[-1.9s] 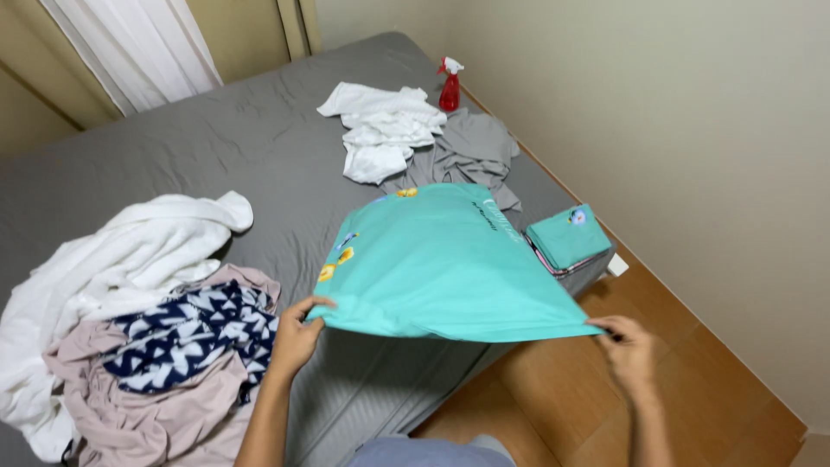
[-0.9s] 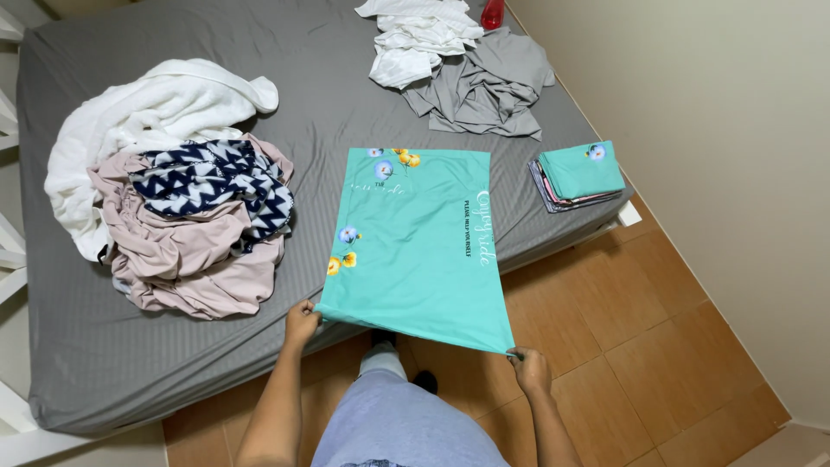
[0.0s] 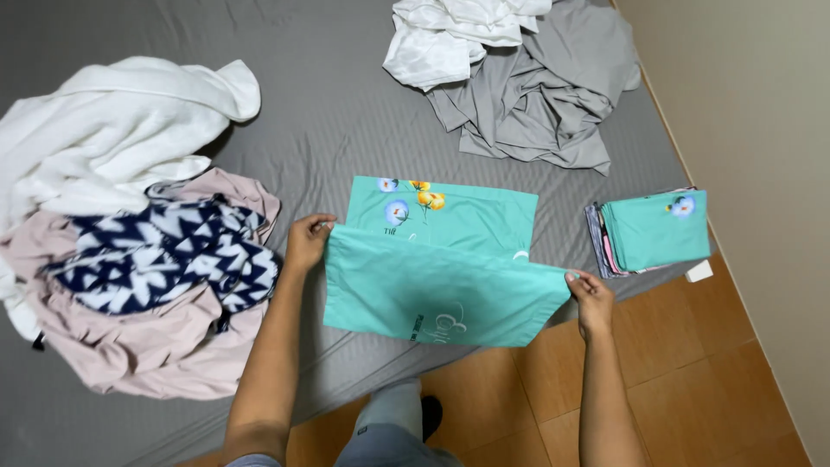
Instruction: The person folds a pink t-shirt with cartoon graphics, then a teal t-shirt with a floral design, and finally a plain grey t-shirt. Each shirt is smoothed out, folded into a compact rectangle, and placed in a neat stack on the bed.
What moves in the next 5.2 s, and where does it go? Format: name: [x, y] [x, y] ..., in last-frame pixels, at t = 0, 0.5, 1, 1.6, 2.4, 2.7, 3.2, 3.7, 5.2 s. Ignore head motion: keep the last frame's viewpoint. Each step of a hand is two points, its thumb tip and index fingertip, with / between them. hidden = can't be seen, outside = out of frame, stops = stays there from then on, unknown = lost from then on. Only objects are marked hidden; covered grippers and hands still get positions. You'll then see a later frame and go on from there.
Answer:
teal floral pillowcase: [438, 270] [445, 220] [450, 217] [454, 207] [411, 225] [419, 212] [417, 195] [445, 152] [438, 76]
left hand: [332, 225]/[334, 219] [360, 160]/[368, 154] [369, 161]/[367, 156] [373, 158]/[365, 160] [315, 191]/[306, 188] [307, 203]/[303, 203] [315, 213]/[311, 211] [299, 156]/[297, 154] outside
right hand: [568, 276]/[568, 270] [548, 193]/[550, 192] [544, 182]/[546, 182] [579, 177]/[578, 181] [541, 216]/[544, 212] [500, 169]/[503, 164] [463, 159]/[466, 155] [652, 152]/[654, 145] [711, 127]/[717, 114]

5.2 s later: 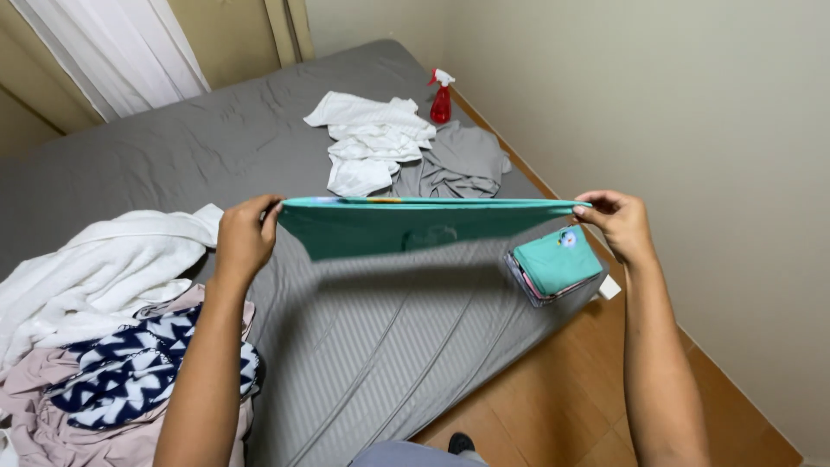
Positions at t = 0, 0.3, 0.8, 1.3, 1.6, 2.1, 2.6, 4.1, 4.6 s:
teal floral pillowcase: [418, 223] [418, 268] [407, 307] [417, 313] [415, 304] [410, 292] [410, 292] [415, 313] [419, 313]
left hand: [282, 208]/[283, 199] [312, 330]/[316, 319] [333, 338]/[328, 343] [344, 275]/[329, 280] [337, 271]/[334, 275] [381, 292]/[370, 275] [372, 297]/[352, 283] [345, 377]/[343, 383] [351, 372]/[351, 385]
right hand: [578, 208]/[577, 201] [542, 320]/[537, 311] [507, 359]/[504, 357] [484, 281]/[492, 283] [480, 269]/[483, 275] [369, 292]/[373, 272] [480, 289]/[487, 273] [505, 356]/[508, 362] [507, 359]/[510, 363]

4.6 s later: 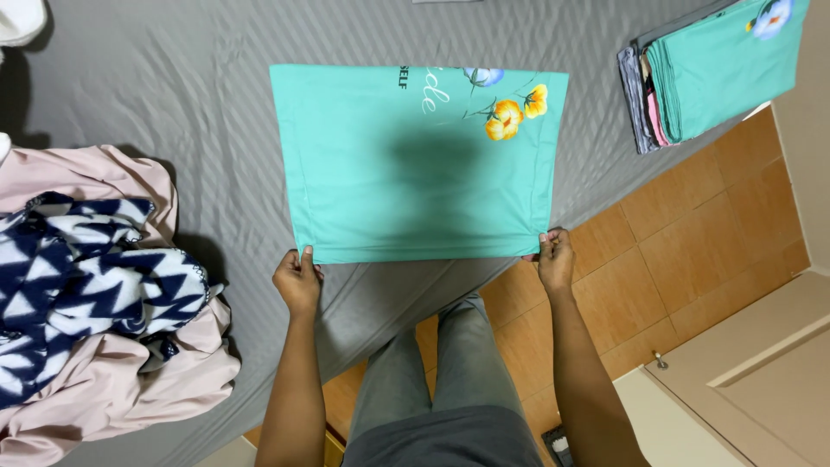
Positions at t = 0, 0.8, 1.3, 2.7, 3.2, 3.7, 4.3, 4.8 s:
teal floral pillowcase: [420, 163] [410, 156] [420, 154] [303, 160] [334, 162] [338, 149] [377, 145] [411, 122]
left hand: [310, 245]/[312, 263] [529, 239]/[523, 238] [501, 263]/[493, 264] [270, 245]/[274, 247] [298, 216]/[286, 227] [399, 48]/[381, 22] [408, 24]/[391, 35] [356, 35]/[350, 49]
right hand: [540, 233]/[543, 237] [538, 75]/[545, 78] [565, 71]/[553, 59] [265, 61]/[274, 59] [404, 128]/[411, 122] [392, 222]/[406, 211] [439, 223]/[440, 228] [522, 133]/[527, 150]

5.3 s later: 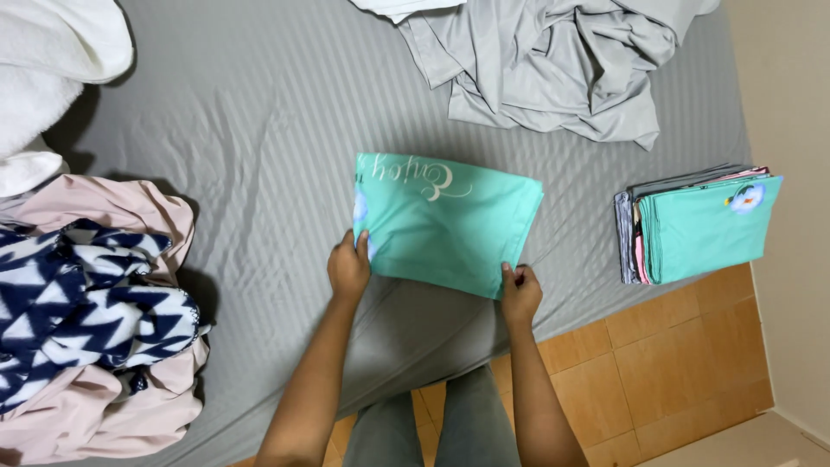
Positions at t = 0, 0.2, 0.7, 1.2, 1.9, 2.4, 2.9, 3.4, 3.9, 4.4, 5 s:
teal floral pillowcase: [444, 223] [440, 243] [443, 224] [447, 229] [447, 229] [439, 235] [430, 255] [429, 282] [434, 275] [437, 270] [430, 289]
left hand: [365, 231]/[358, 237] [361, 259]/[360, 271] [361, 166]/[354, 177] [401, 224]/[376, 190] [415, 278]/[388, 239] [352, 274]/[351, 282] [454, 292]/[453, 289] [350, 289]/[332, 285] [333, 273]/[329, 277] [477, 310]/[476, 311] [434, 345]/[434, 335]
right hand: [504, 264]/[512, 277] [521, 271]/[524, 281] [523, 173]/[534, 180] [397, 208]/[409, 172] [476, 280]/[487, 250] [496, 263]/[500, 259] [492, 213]/[505, 188] [511, 263]/[521, 264] [512, 257]/[520, 256] [497, 252]/[515, 246] [507, 250]/[504, 233]

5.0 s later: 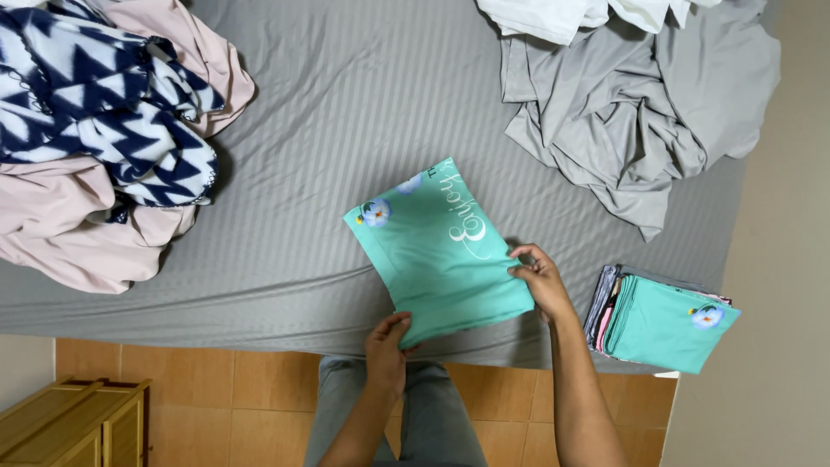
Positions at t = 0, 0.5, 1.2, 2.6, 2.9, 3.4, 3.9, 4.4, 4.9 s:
teal floral pillowcase: [438, 257] [427, 226] [424, 208] [441, 207] [451, 216] [452, 247] [457, 249] [456, 246] [445, 236]
left hand: [405, 321]/[408, 314] [379, 238]/[376, 234] [371, 216]/[365, 220] [411, 202]/[380, 187] [409, 214]/[401, 215] [474, 200]/[462, 179] [497, 190]/[488, 190] [451, 183]/[432, 191] [425, 179]/[409, 178]
right hand: [510, 270]/[513, 255] [482, 199]/[491, 199] [462, 169]/[474, 160] [512, 193]/[520, 193] [488, 217]/[483, 220] [473, 240]/[486, 233] [477, 257]/[483, 261] [508, 267]/[507, 267] [488, 249]/[494, 248]

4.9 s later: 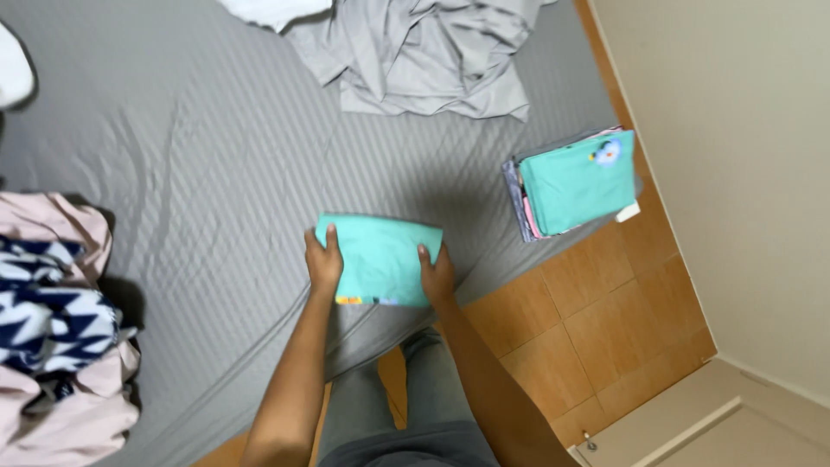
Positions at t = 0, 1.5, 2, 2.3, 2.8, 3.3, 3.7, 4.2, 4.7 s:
teal floral pillowcase: [379, 261] outside [725, 278] [684, 200] [651, 186] [642, 192] stops
left hand: [331, 225]/[321, 231] outside [685, 248]/[674, 240] [644, 183]/[618, 183] [629, 213]/[609, 218] [689, 231]/[663, 172] [693, 237]/[658, 183] [600, 355]/[546, 343] [647, 361]/[591, 340]
right hand: [422, 247]/[429, 241] outside/[825, 392] [796, 281]/[785, 270] [747, 192]/[744, 183] [702, 166]/[705, 154] [704, 213]/[698, 155] [702, 210]/[702, 153] [740, 244]/[775, 207] [678, 291]/[715, 258]

